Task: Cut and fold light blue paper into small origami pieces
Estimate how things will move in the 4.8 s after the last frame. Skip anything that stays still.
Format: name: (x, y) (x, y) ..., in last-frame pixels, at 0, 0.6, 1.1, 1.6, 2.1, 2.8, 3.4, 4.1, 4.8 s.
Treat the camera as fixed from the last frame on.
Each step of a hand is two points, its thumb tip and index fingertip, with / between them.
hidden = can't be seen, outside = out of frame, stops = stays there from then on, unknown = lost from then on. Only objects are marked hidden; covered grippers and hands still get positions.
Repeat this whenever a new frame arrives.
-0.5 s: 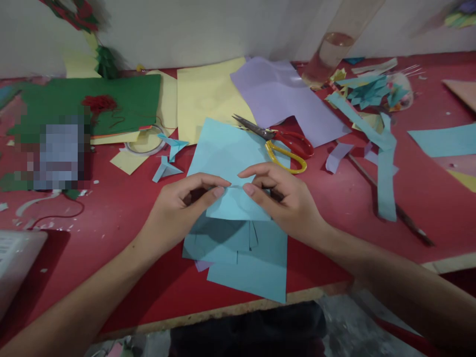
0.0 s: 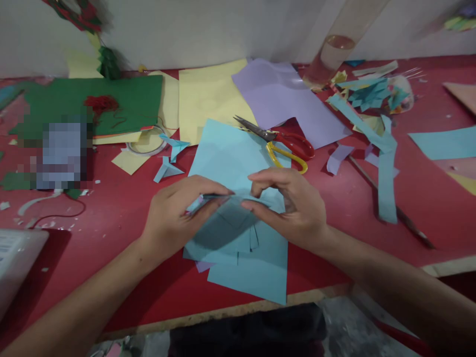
small light blue folded paper: (227, 199) (233, 197) (231, 191) (231, 189) (234, 190) (235, 194) (236, 194) (234, 201) (233, 195)
left hand: (225, 197)/(230, 193) (225, 189)/(219, 184) (227, 187)/(222, 172) (225, 191)/(223, 166) (217, 189)/(219, 167) (223, 195)/(226, 180) (224, 196)/(230, 179) (231, 199)/(236, 190) (228, 196)/(236, 185)
right hand: (246, 200)/(247, 185) (239, 198)/(240, 181) (242, 192)/(239, 177) (244, 191)/(239, 179) (248, 190)/(246, 179) (247, 191)/(247, 178) (249, 191)/(247, 181) (243, 197)/(240, 182) (243, 195)/(241, 172)

